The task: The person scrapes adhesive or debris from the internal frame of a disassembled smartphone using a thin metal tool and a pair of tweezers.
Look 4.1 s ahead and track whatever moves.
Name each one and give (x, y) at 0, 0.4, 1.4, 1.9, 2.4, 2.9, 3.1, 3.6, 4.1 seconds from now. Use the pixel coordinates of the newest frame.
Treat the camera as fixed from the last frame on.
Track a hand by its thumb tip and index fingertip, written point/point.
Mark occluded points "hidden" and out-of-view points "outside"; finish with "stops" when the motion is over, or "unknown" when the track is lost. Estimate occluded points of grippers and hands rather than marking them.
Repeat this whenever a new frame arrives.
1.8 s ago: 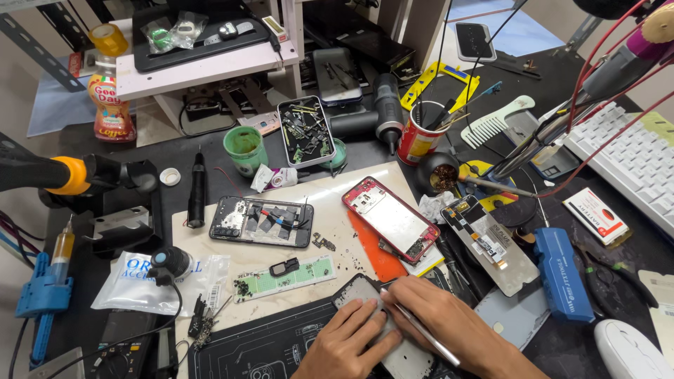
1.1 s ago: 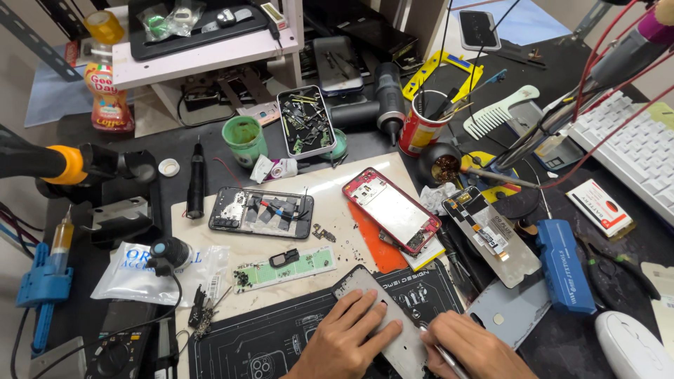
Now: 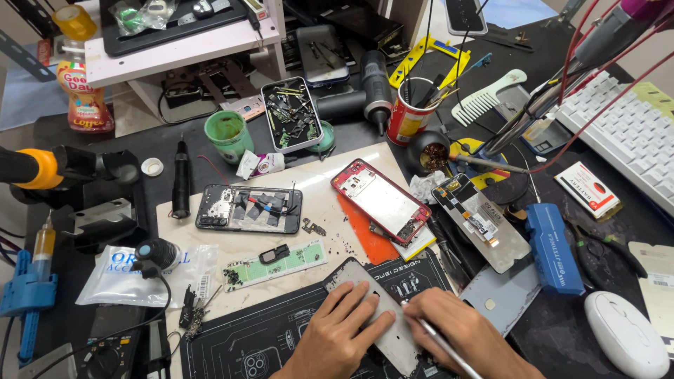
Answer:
thin silver metal scraper: (440, 341) (441, 352) (444, 352) (438, 345) (434, 341) (435, 338) (429, 331) (422, 318) (418, 314)
right hand: (415, 330)/(415, 313) (421, 346)/(426, 336) (418, 343)/(424, 331) (410, 332)/(413, 319) (407, 326)/(410, 311) (397, 318)/(401, 304) (396, 314)/(401, 301) (384, 299)/(390, 287) (384, 299)/(388, 285)

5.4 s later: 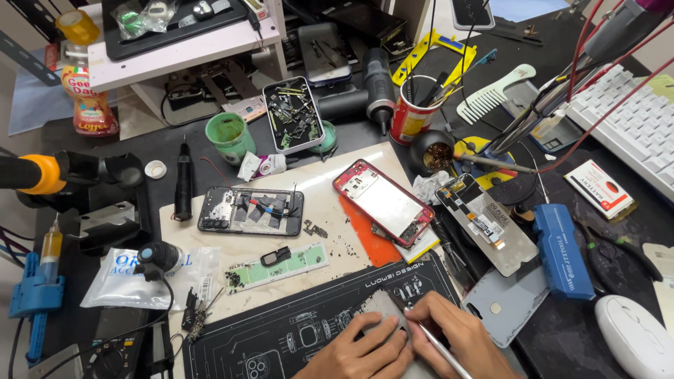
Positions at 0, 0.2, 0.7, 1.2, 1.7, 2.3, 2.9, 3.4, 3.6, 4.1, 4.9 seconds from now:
gray smartphone internal frame: (398, 339) (397, 338) (397, 342) (399, 344) (400, 344) (402, 346) (379, 325) stops
thin silver metal scraper: (439, 346) (435, 345) (438, 345) (462, 350) (441, 351) (450, 354) (453, 358) (452, 360) (453, 359) (453, 360) (445, 357)
left hand: (398, 359)/(405, 347) (397, 360)/(401, 350) (395, 364)/(403, 351) (397, 368)/(403, 353) (394, 367)/(402, 350) (396, 367)/(405, 353) (373, 335)/(385, 316) stops
right hand: (413, 329)/(418, 315) (410, 326)/(415, 316) (410, 330)/(411, 314) (421, 325)/(425, 314) (412, 332)/(416, 316) (410, 332)/(417, 319) (421, 343)/(427, 333) (420, 345)/(426, 332) (422, 345)/(428, 332) (420, 343)/(426, 331) (413, 342)/(419, 330)

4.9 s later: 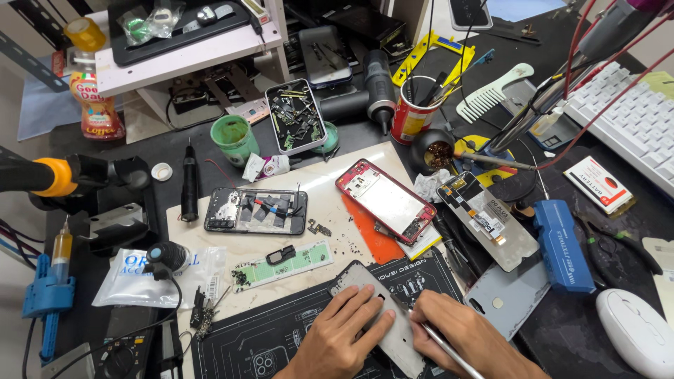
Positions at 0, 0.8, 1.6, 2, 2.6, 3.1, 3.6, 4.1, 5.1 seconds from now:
gray smartphone internal frame: (380, 318) (381, 318) (382, 318) (382, 320) (386, 323) (392, 319) (474, 298) (409, 315) (382, 295)
thin silver metal scraper: (447, 347) (442, 349) (445, 344) (435, 340) (446, 322) (500, 324) (475, 312) (448, 300) (448, 300)
left hand: (375, 331)/(388, 312) (373, 332)/(387, 312) (373, 332)/(388, 311) (372, 334)/(386, 310) (371, 328)/(386, 312) (391, 324)/(400, 311) (435, 270)/(413, 207) (367, 241)/(425, 255) (336, 239)/(390, 238)
right hand: (415, 333)/(421, 321) (410, 329)/(419, 319) (409, 326)/(416, 313) (399, 320)/(408, 309) (416, 309)/(419, 298) (473, 297)/(456, 283) (508, 316)/(487, 293) (433, 342)/(444, 274) (447, 94)/(461, 80)

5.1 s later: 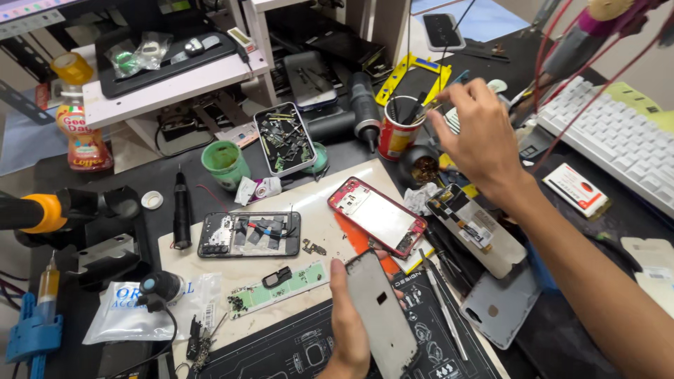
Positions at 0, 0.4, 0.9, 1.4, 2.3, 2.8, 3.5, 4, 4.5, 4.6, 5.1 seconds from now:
brown wooden-handled brush: (432, 108) (423, 94) (446, 81) (411, 168) (395, 239) (411, 272) (411, 292) (410, 282) (415, 298) (416, 275) (434, 234)
left hand: (331, 261)/(384, 256) (329, 265)/(384, 258) (326, 265)/(382, 258) (329, 262)/(380, 257) (331, 265)/(385, 282) (333, 271)/(382, 274) (328, 273)/(378, 267) (325, 278)/(376, 277) (326, 277)/(375, 271) (328, 279)/(374, 272) (321, 273)/(376, 263)
right hand: (429, 114)/(441, 100) (422, 94)/(432, 85) (466, 69)/(479, 67) (450, 182)/(451, 185) (373, 255)/(386, 247) (387, 284)/(397, 269) (381, 314)/(383, 310) (388, 298)/(385, 291) (379, 306)/(380, 298) (385, 289)/(381, 284) (420, 261)/(427, 230)

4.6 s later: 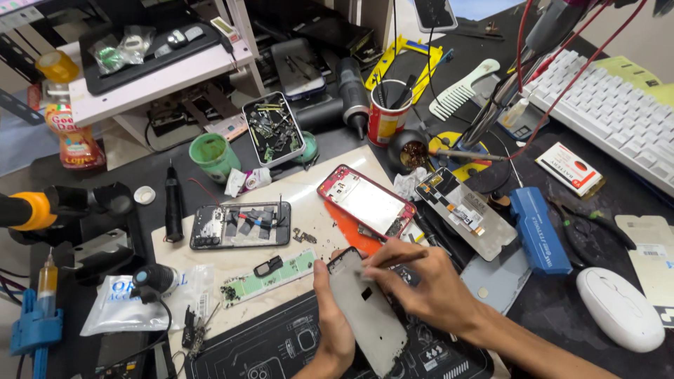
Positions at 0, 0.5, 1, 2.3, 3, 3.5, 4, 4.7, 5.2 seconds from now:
gray smartphone internal frame: (365, 311) (365, 310) (360, 305) (361, 307) (367, 309) (365, 308) (362, 307) (342, 296) (338, 296)
brown wooden-handled brush: (396, 261) (413, 221) (423, 229) (404, 235) stops
left hand: (317, 271)/(364, 263) (310, 265)/(365, 254) (306, 263)/(360, 249) (307, 266)/(362, 254) (318, 264)/(373, 258) (316, 262)/(370, 256) (311, 261)/(369, 253) (286, 257)/(335, 241) (278, 258)/(332, 242)
right hand: (370, 278)/(367, 273) (406, 250)/(413, 220) (430, 250)/(434, 246) (356, 285)/(366, 271) (373, 288)/(380, 273) (360, 290)/(381, 267) (373, 278)/(370, 269) (360, 374)/(341, 288) (383, 308)/(381, 289)

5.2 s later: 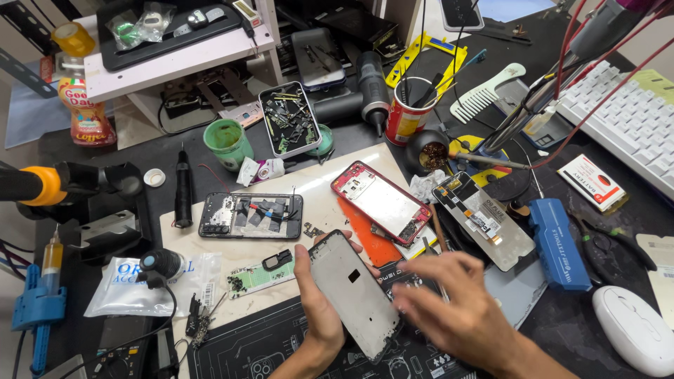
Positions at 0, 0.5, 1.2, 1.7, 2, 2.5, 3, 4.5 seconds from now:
gray smartphone internal frame: (354, 294) (366, 294) (373, 297) (373, 298) stops
thin silver metal scraper: (466, 335) (466, 335) (520, 262) (454, 361) (446, 354) (447, 354) (449, 356) (448, 365)
left hand: (295, 249)/(351, 238) (313, 250)/(363, 239) (352, 250)/(355, 227) (360, 252)/(359, 234) (363, 263)/(358, 236) (363, 268)/(358, 236) stops
right hand: (401, 310)/(400, 291) (430, 274)/(443, 251) (495, 285)/(477, 264) (429, 346)/(433, 331) (425, 340)/(430, 329) (421, 340)/(426, 327) (421, 339)/(426, 329) (420, 347)/(424, 330)

